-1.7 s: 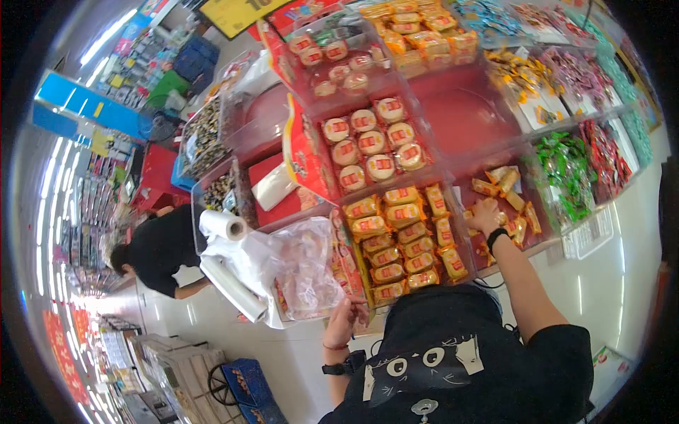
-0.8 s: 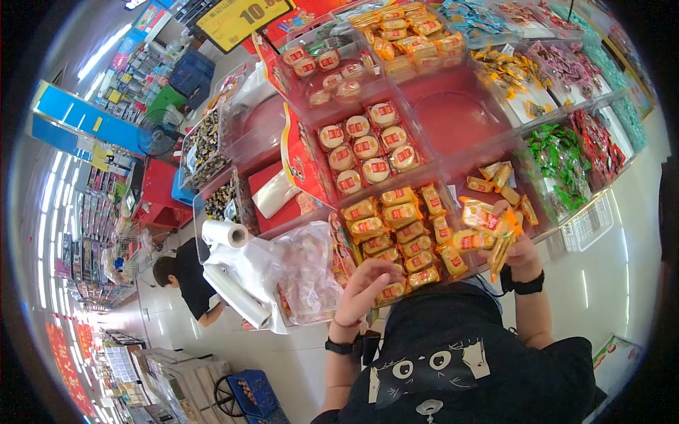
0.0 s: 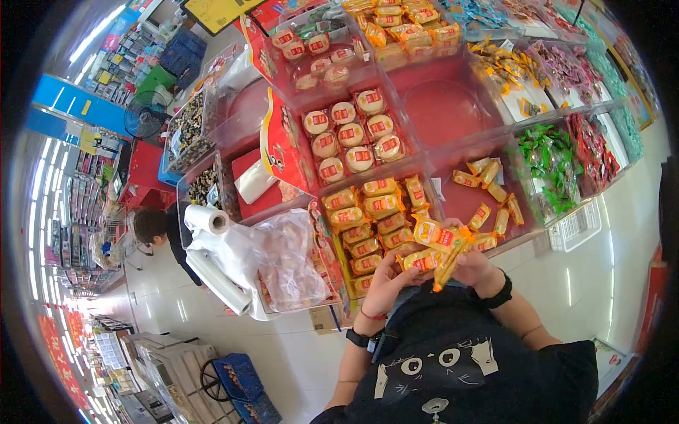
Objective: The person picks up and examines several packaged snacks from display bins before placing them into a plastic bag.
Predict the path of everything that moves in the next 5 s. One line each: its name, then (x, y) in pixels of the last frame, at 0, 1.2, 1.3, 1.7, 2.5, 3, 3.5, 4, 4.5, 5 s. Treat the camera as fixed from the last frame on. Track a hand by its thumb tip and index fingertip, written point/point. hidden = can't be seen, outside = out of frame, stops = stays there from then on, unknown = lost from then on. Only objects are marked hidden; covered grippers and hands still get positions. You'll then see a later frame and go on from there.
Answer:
bunch of orange-wrapped snack cakes: (437, 249) (375, 256) (374, 256) (376, 259) (365, 267) (356, 239) (352, 234) (349, 235) (347, 239) (352, 237)
left hand: (414, 269)/(413, 252) (373, 267)/(348, 238) (363, 262)/(345, 237) (364, 260)/(359, 239) (343, 272)/(358, 258) (292, 299)/(298, 279) (292, 299)/(293, 283) (295, 293)/(300, 279) (297, 294)/(304, 284) (303, 294)/(310, 283)
right hand: (462, 258)/(443, 225) (402, 247)/(390, 245) (399, 246)/(392, 238) (392, 244)/(388, 233) (352, 289)/(361, 250) (362, 255)/(350, 238) (353, 238)/(341, 230) (353, 244)/(338, 237) (363, 257)/(338, 245) (367, 256)/(346, 241)

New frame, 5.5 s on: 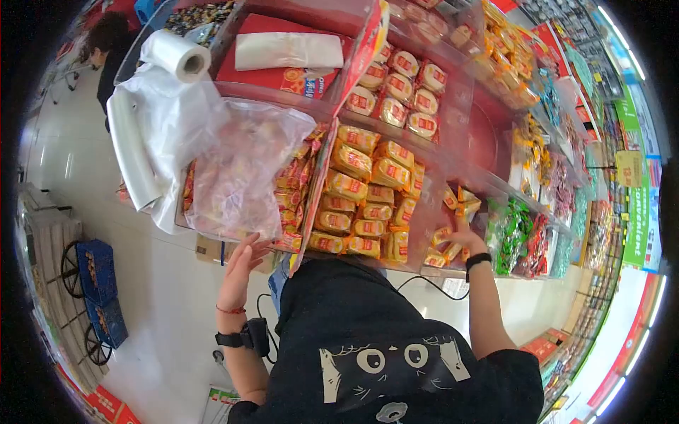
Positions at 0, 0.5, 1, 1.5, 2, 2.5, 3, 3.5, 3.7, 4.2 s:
bunch of orange-wrapped snack cakes: (441, 247) (440, 256) (443, 255) (446, 225) (369, 233) (369, 232) (371, 234) (383, 229) (390, 236) (372, 233)
left hand: (249, 247)/(260, 234) (249, 249)/(259, 237) (266, 229)/(281, 219) (355, 220)/(355, 187) (370, 213)/(374, 203) (352, 198)/(367, 193) (336, 202)/(366, 180) (364, 225)/(368, 200) (358, 227)/(368, 204) (375, 238)/(375, 203)
right hand: (443, 232)/(453, 214) (427, 256)/(424, 245) (431, 267)/(432, 252) (438, 237)/(445, 219) (376, 240)/(377, 216) (390, 238)/(391, 230) (412, 226)/(405, 218) (448, 224)/(446, 194) (457, 230)/(447, 198) (397, 234)/(409, 210)

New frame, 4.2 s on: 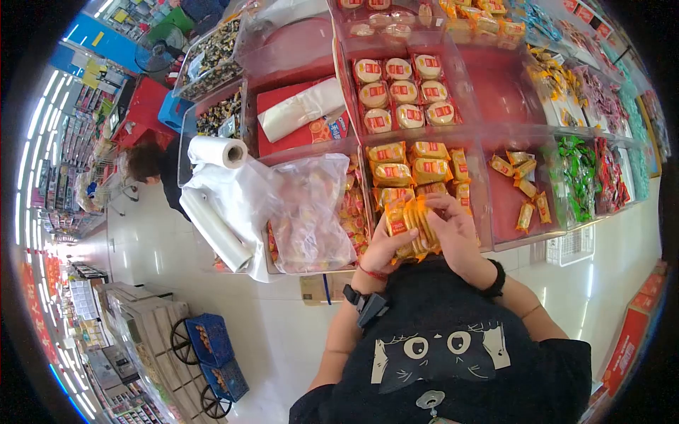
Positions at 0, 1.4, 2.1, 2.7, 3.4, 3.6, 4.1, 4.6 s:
bunch of orange-wrapped snack cakes: (413, 226) (442, 192) (436, 182) (455, 179) stops
bunch of orange-wrapped snack cakes: (533, 207) (533, 207) (533, 207) (533, 207) (538, 198) (537, 190) (527, 191) (515, 216)
left hand: (414, 229)/(408, 201) (326, 254)/(334, 229) (325, 264)/(326, 242) (317, 266)/(319, 249) (325, 262)/(327, 250) (330, 266)/(330, 254) (322, 297)/(321, 290) (325, 280)/(321, 272)
right hand: (430, 219)/(433, 194) (453, 210)/(449, 189) (445, 185)/(436, 169) (472, 180)/(476, 164) (517, 204)/(531, 189) (529, 199)/(542, 180) (521, 203)/(533, 182) (517, 204)/(520, 198)

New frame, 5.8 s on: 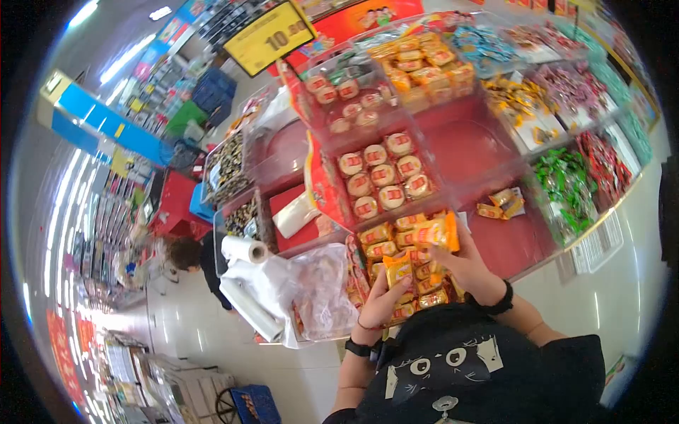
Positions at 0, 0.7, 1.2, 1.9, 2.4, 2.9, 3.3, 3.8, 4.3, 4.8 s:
bunch of orange-wrapped snack cakes: (423, 246) (401, 285) (397, 292) (376, 283) (396, 273) (411, 284) (401, 290) (396, 284) stops
left hand: (408, 283)/(402, 258) (382, 290)/(381, 272) (383, 287)/(379, 268) (386, 293)/(380, 275) (408, 289)/(400, 268) (404, 293)/(400, 282) (397, 296)/(400, 286) (389, 287)/(389, 278) (391, 292)/(386, 282) (388, 288)/(384, 284)
right hand: (433, 251)/(435, 225) (409, 283)/(404, 268) (406, 294)/(397, 286) (410, 275)/(408, 257) (420, 271)/(413, 257) (446, 275)/(447, 251) (474, 283)/(476, 265) stops

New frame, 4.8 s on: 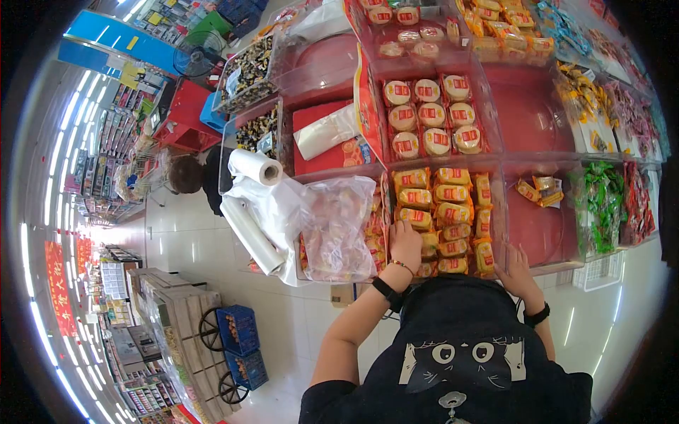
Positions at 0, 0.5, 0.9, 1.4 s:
left hand: (414, 243)/(410, 237) (415, 243)/(412, 227) (416, 241)/(418, 230) (425, 255)/(423, 239)

